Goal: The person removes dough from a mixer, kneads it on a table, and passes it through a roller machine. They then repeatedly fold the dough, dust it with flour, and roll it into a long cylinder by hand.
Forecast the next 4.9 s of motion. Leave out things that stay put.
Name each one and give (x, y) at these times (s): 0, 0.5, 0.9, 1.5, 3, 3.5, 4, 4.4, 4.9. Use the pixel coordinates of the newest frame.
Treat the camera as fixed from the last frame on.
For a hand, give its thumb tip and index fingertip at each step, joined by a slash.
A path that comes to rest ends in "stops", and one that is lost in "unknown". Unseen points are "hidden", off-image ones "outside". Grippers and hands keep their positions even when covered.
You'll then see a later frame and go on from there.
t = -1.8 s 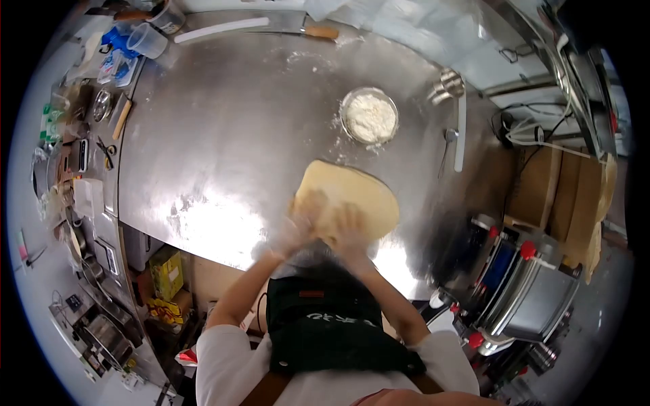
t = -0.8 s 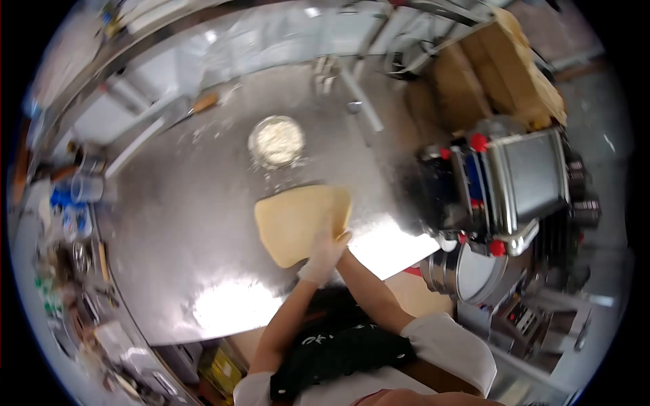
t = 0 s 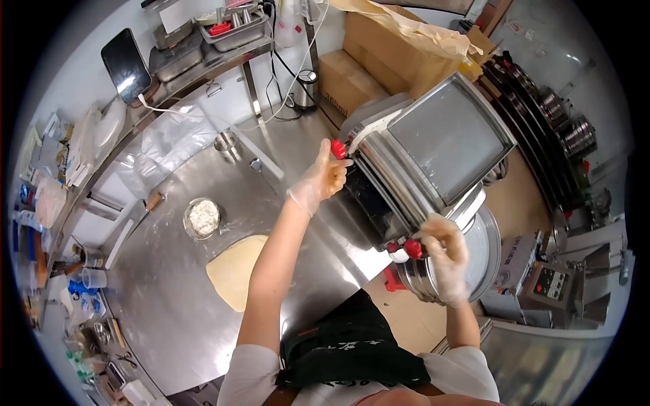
left hand: (329, 142)/(345, 163) (349, 157)/(331, 144) (348, 145)/(341, 153) (347, 142)/(343, 155) (348, 154)/(334, 142) (410, 239)/(420, 266) (411, 248)/(408, 233) (413, 234)/(426, 256) (423, 257)/(417, 251)
right hand: (426, 240)/(429, 222) (456, 203)/(454, 191) (448, 199)/(447, 192) (446, 199)/(446, 190) (443, 201)/(443, 190) (443, 202)/(444, 189) (443, 199)/(445, 189) stops

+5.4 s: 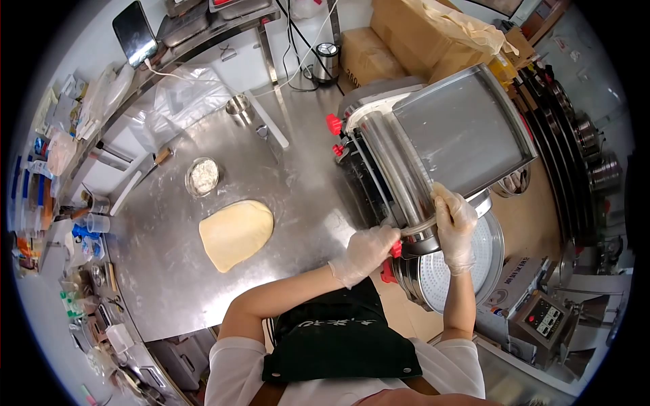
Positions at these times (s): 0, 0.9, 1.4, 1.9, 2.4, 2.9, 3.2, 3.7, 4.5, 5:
pale yellow dough: (236, 233) (236, 233) (236, 233) (238, 232) (240, 236) (342, 181) (467, 135) (455, 147) (438, 151) (430, 157)
left hand: (395, 251)/(390, 234) (398, 258)/(391, 235) (409, 250)/(398, 246) (226, 232)/(217, 229) (216, 242)/(215, 238) (286, 193)/(288, 169) (431, 143)/(421, 121) (430, 150)/(448, 123) (364, 158)/(383, 156) (373, 169)/(388, 164)
right hand: (438, 196)/(439, 188) (438, 197)/(436, 184) (442, 195)/(439, 182) (288, 213)/(290, 208) (253, 227)/(259, 222) (372, 178)/(380, 163) (507, 116)/(507, 107) (491, 124)/(491, 110) (471, 127)/(486, 103) (472, 129)/(481, 112)

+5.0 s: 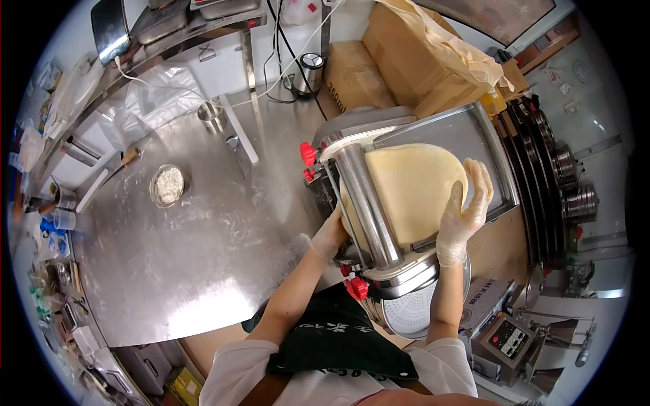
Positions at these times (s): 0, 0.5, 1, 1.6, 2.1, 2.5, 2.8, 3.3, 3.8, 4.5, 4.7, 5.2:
pale yellow dough: (406, 194) (388, 201) (373, 206) (346, 216) (320, 224) (302, 226) (291, 232) (248, 247) (189, 269) (194, 254) (192, 253) (197, 255)
left hand: (344, 199)/(361, 195) (340, 218)/(351, 205) (325, 221)/(334, 213) (301, 226)/(304, 212) (276, 234)/(278, 216) (261, 241)/(264, 223) (252, 245)/(254, 227) (222, 259)/(226, 241) (167, 283)/(162, 280) (211, 254)/(197, 236) (212, 255)/(195, 235) (193, 250)/(186, 247)
right hand: (459, 180)/(472, 165) (463, 189)/(476, 168) (352, 330)/(334, 316) (330, 232)/(322, 223) (351, 219)/(345, 211) (353, 220)/(346, 212) (351, 221)/(344, 213) (325, 235)/(317, 226) (266, 237)/(261, 239) (213, 260)/(212, 239) (215, 261)/(214, 239) (227, 237)/(236, 227)

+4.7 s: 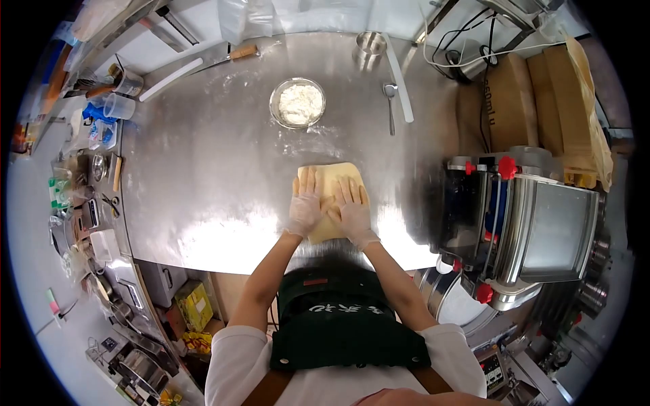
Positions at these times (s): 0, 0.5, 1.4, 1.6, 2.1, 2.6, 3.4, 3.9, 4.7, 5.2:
pale yellow dough: (330, 201) (332, 203) (580, 268) (564, 247) (546, 241) (546, 240) (544, 240) (517, 223) (500, 220) (473, 219)
left hand: (329, 200)/(316, 172) (306, 188)/(293, 179) (591, 254)/(596, 226) (566, 229)/(564, 210) (537, 235)/(561, 214) (491, 179)/(492, 170) (476, 194)/(487, 199) (483, 201)/(498, 204) (478, 228)/(483, 212) (471, 232)/(475, 207)
right hand: (331, 209)/(339, 185) (357, 189)/(365, 180) (582, 288)/(588, 272) (584, 244)/(585, 231) (564, 221)/(570, 201) (571, 236)/(588, 223) (565, 250)/(581, 241) (563, 249)/(578, 240) (529, 322)/(531, 297) (443, 224)/(436, 215)

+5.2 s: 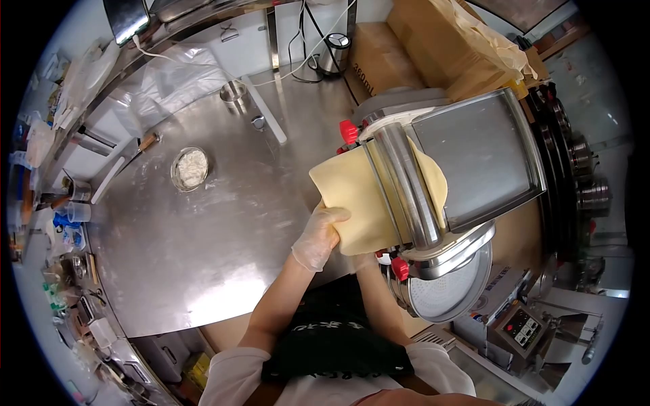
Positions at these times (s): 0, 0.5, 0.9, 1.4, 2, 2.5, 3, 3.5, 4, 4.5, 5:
pale yellow dough: (374, 198) (359, 199) (350, 204) (267, 239) (197, 261) (193, 261) (199, 258) (207, 261) (197, 263) (182, 273) (180, 273)
left hand: (347, 213)/(349, 186) (325, 218)/(332, 192) (313, 224)/(320, 197) (221, 265)/(225, 243) (203, 267)/(181, 253) (220, 264)/(201, 245) (196, 275)/(180, 266) (195, 292)/(191, 294) (164, 270)/(164, 264) (165, 243)/(167, 235) (168, 258)/(169, 245)
right hand: (358, 217)/(348, 212) (386, 203)/(377, 196) (387, 204)/(378, 197) (319, 224)/(309, 218) (261, 259)/(265, 248) (441, 248)/(434, 246) (452, 245)/(445, 244) (278, 252)/(282, 245) (236, 277)/(245, 272) (174, 234)/(174, 228) (187, 252)/(180, 241)

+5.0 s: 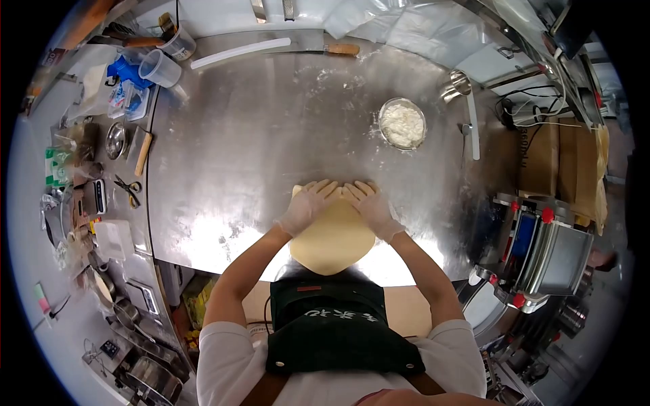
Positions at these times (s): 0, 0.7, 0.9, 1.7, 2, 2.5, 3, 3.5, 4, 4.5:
left hand: (330, 207)/(338, 190) (340, 169)/(332, 146) (313, 158)/(301, 138) (334, 207)/(334, 185) (348, 189)/(340, 166) (320, 182)/(305, 158) (323, 219)/(334, 199) (340, 210)/(331, 189) (331, 202)/(315, 182) (319, 208)/(311, 181)
right hand: (350, 207)/(344, 190) (345, 169)/(349, 156) (362, 169)/(366, 157) (351, 232)/(344, 219) (347, 188)/(348, 180) (362, 183)/(363, 177) (350, 219)/(343, 203) (353, 221)/(353, 210) (353, 202)/(354, 198) (358, 210)/(361, 198)

